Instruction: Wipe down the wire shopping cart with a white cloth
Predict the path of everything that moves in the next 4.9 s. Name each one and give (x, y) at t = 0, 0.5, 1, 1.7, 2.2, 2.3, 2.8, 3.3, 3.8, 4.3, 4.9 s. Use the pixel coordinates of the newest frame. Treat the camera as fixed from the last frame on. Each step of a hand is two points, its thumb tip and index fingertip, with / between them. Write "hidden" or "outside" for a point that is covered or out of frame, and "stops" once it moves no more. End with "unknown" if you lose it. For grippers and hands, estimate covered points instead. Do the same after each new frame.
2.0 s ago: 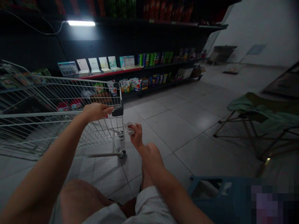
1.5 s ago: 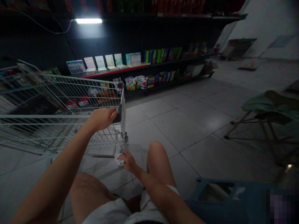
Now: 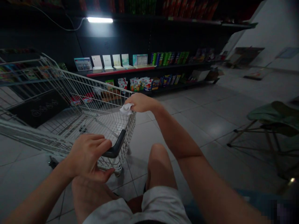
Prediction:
wire shopping cart: (77, 115) (67, 116) (70, 114) (83, 106) (85, 106) (87, 106) (87, 107) (85, 108) (87, 106) (88, 104) (85, 106)
white cloth: (127, 109) (121, 114) (116, 119) (130, 101) (123, 126) (118, 138) (115, 144) (106, 155) (122, 137) (127, 120) (128, 134)
left hand: (112, 166)/(105, 156) (94, 140)/(92, 126) (110, 136)/(101, 111) (115, 128)/(112, 130) (111, 132)/(108, 132) (111, 131)/(107, 133) (105, 129)/(100, 131) (98, 127)/(92, 132) (109, 117)/(100, 119) (123, 111)/(121, 113) (119, 118)/(115, 119)
right hand: (129, 106)/(126, 109) (97, 131)/(99, 131) (104, 110)/(108, 112) (133, 107)/(127, 100) (124, 128)/(122, 122) (118, 141)/(114, 137) (113, 144)/(111, 144) (105, 151)/(103, 154) (122, 136)/(119, 135) (126, 117)/(125, 116) (129, 133)/(127, 131)

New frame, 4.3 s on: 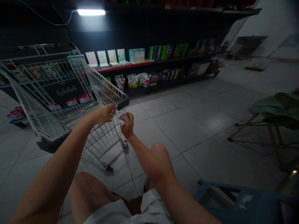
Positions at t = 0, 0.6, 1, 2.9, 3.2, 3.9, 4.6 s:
wire shopping cart: (75, 107) (70, 109) (67, 113) (48, 118) (50, 116) (56, 116) (56, 120)
white cloth: (121, 121) (125, 135) (125, 131) hidden (106, 103) (98, 122) (90, 108)
left hand: (116, 112)/(114, 114) (110, 120)/(106, 122) (107, 124)/(103, 125) (99, 118)/(89, 113) (104, 120)/(94, 115) (100, 137)/(93, 137) (73, 164)/(60, 163)
right hand: (120, 118)/(119, 116) (125, 134)/(123, 132) (125, 132)/(122, 129) unknown

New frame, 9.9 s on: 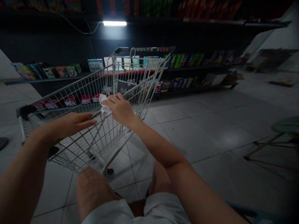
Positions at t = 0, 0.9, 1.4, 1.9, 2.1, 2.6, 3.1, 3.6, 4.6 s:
white cloth: (105, 106) (107, 136) (110, 148) (112, 136) (116, 104) (123, 122) (121, 126) (145, 82) (124, 135)
left hand: (96, 124)/(93, 125) (98, 117)/(98, 121) (98, 117)/(99, 121) (98, 117)/(98, 121) (98, 116)/(98, 121) (98, 117)/(98, 121) (92, 119)/(93, 122) (79, 123)/(80, 124) (113, 107)/(111, 111)
right hand: (113, 104)/(105, 103) (106, 135)/(102, 133) (111, 147)/(106, 147) (114, 126)/(115, 121) (116, 110)/(115, 105) (122, 124)/(119, 122) (122, 126)/(119, 123) (143, 84)/(138, 83) (123, 131)/(122, 130)

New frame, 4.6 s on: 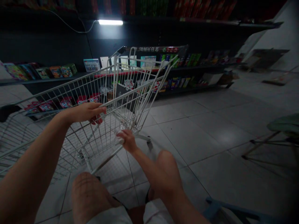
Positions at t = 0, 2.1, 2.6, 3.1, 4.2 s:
wire shopping cart: (96, 113) (93, 112) (89, 114) hidden (84, 120)
white cloth: (120, 138) (100, 146) (162, 72) (126, 125) (126, 122)
left hand: (107, 110)/(105, 113) (105, 110)/(106, 113) (96, 115)/(94, 120) unknown
right hand: (119, 134)/(118, 132) (99, 150)/(99, 146) (160, 80)/(160, 71) (128, 122)/(126, 120) (123, 124)/(120, 122)

